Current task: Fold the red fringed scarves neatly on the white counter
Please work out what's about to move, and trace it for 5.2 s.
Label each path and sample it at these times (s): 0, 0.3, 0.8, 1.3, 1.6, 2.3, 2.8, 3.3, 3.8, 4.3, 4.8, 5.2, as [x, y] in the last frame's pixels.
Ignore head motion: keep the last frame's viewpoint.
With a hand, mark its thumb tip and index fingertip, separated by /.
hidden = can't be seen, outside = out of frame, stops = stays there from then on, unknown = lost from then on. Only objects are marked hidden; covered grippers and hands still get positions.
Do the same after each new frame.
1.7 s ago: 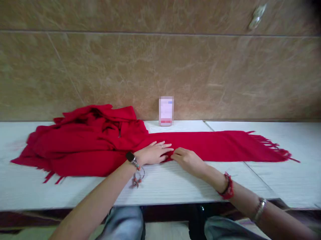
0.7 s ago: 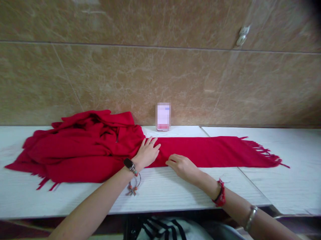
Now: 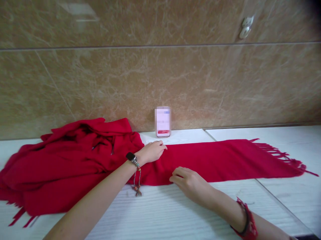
red fringed scarf: [178, 158] [175, 159] [177, 156] [175, 164] [172, 161] [184, 161] [184, 160] [184, 161] [184, 161] [181, 162] [184, 159] [188, 161]
left hand: [164, 151]/[167, 152] [159, 152]/[159, 145] [172, 165]/[174, 155] [170, 165]/[169, 152] [170, 165]/[169, 152] [169, 165]/[169, 153] [168, 164]/[168, 151] [169, 164]/[170, 152] [169, 165]/[169, 152] [169, 165]/[169, 152] [168, 164]/[169, 152] [178, 153]/[181, 146]
right hand: [174, 180]/[171, 185] [174, 179]/[171, 185] [179, 164]/[175, 167] [183, 168]/[177, 159] [174, 169]/[170, 157] [209, 155]/[204, 145] [212, 156]/[203, 149] [222, 146]/[215, 139] [219, 149]/[211, 146] [200, 176]/[189, 160] [248, 166]/[236, 154] [219, 180]/[209, 178]

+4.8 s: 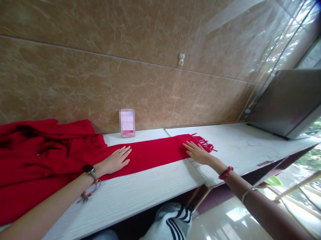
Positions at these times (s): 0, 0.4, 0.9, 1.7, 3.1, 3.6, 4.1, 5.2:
red fringed scarf: [143, 155] [145, 155] [146, 154] [146, 155] [146, 151] [149, 153] [144, 150] [143, 156]
left hand: [129, 160]/[132, 151] [139, 150]/[142, 144] [151, 142]/[150, 141] [149, 141]/[148, 142] [189, 132]/[188, 133] [195, 135]/[193, 130] [186, 160]/[190, 154] [183, 159]/[191, 155]
right hand: [185, 153]/[180, 146] [164, 165]/[158, 165] [161, 164]/[154, 160] [161, 162]/[161, 165] [211, 146]/[207, 146] [210, 147]/[203, 144] [209, 154]/[201, 152] [210, 148]/[199, 144]

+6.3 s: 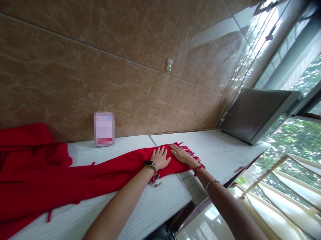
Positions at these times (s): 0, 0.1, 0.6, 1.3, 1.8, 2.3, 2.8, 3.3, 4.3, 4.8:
red fringed scarf: [123, 170] [123, 170] [121, 171] [113, 177] [94, 188] [92, 192] [87, 201] [97, 194] [104, 191] [114, 182]
left hand: [171, 157]/[167, 149] [170, 158]/[166, 149] [164, 160]/[158, 152] [63, 193]/[74, 180] outside outside outside outside/[7, 180] [33, 203]/[47, 197] [119, 160]/[118, 157]
right hand: [172, 151]/[168, 147] [177, 152]/[173, 148] [168, 151]/[166, 146] [152, 152]/[148, 148] [102, 198]/[94, 201] [105, 208]/[97, 214] [117, 184]/[113, 180] [134, 167]/[125, 160] [142, 182]/[137, 184] [143, 176]/[142, 179]

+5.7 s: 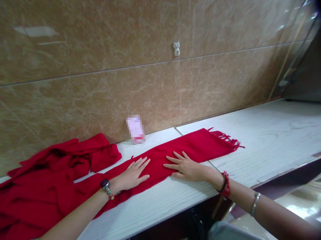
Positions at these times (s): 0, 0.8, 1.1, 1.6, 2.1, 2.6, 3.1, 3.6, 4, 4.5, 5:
red fringed scarf: [154, 165] [157, 163] [156, 163] [158, 164] [155, 163] [155, 161] [154, 160] [153, 162] [150, 168] stops
left hand: [149, 176]/[150, 160] [155, 173]/[156, 156] [161, 166]/[162, 152] [181, 169]/[184, 158] [184, 163]/[187, 161] [172, 169]/[177, 168] [170, 172]/[181, 166] [161, 177]/[166, 167] [131, 164]/[136, 164] [128, 171]/[130, 164] [128, 185]/[135, 176]
right hand: [173, 176]/[163, 166] [188, 145]/[186, 140] [186, 145]/[185, 137] [186, 145]/[184, 139] [186, 145]/[185, 138] [186, 145]/[185, 139] [186, 145]/[184, 139] [183, 151]/[178, 145] [166, 159]/[160, 149] unknown

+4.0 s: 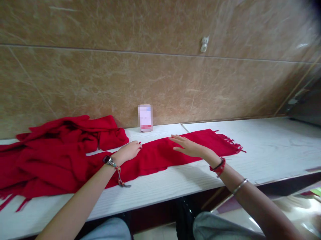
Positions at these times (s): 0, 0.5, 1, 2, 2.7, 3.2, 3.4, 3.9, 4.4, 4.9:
red fringed scarf: [156, 155] [155, 155] [155, 155] [150, 158] stops
left hand: [140, 148]/[143, 149] [134, 154]/[136, 149] [136, 166]/[143, 159] [127, 170]/[132, 169] [121, 170]/[126, 175] [133, 172]/[134, 154] [131, 156]/[132, 154] [130, 152]/[131, 152] [132, 151]/[132, 151] [132, 143]/[134, 143]

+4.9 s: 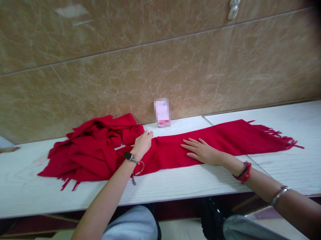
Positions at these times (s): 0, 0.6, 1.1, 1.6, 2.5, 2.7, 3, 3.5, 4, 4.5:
red fringed scarf: [172, 151] [173, 151] [175, 150] [174, 150] [174, 152] [176, 150] [176, 151] [179, 151] [183, 150] [179, 150]
left hand: [151, 138]/[153, 137] [162, 140]/[164, 138] [165, 137]/[168, 135] [167, 138]/[167, 133] [168, 158]/[170, 147] [176, 145]/[175, 137] [176, 148]/[173, 139] [177, 149]/[169, 139] [176, 149]/[169, 138] [181, 161]/[173, 143]
right hand: [188, 154]/[180, 146] [188, 154]/[180, 146] [187, 154]/[180, 145] [187, 154]/[180, 146] [186, 154]/[179, 144] [182, 150]/[177, 138] [179, 149]/[177, 139] [191, 142]/[185, 139] [233, 126]/[227, 124] [184, 157]/[178, 145]

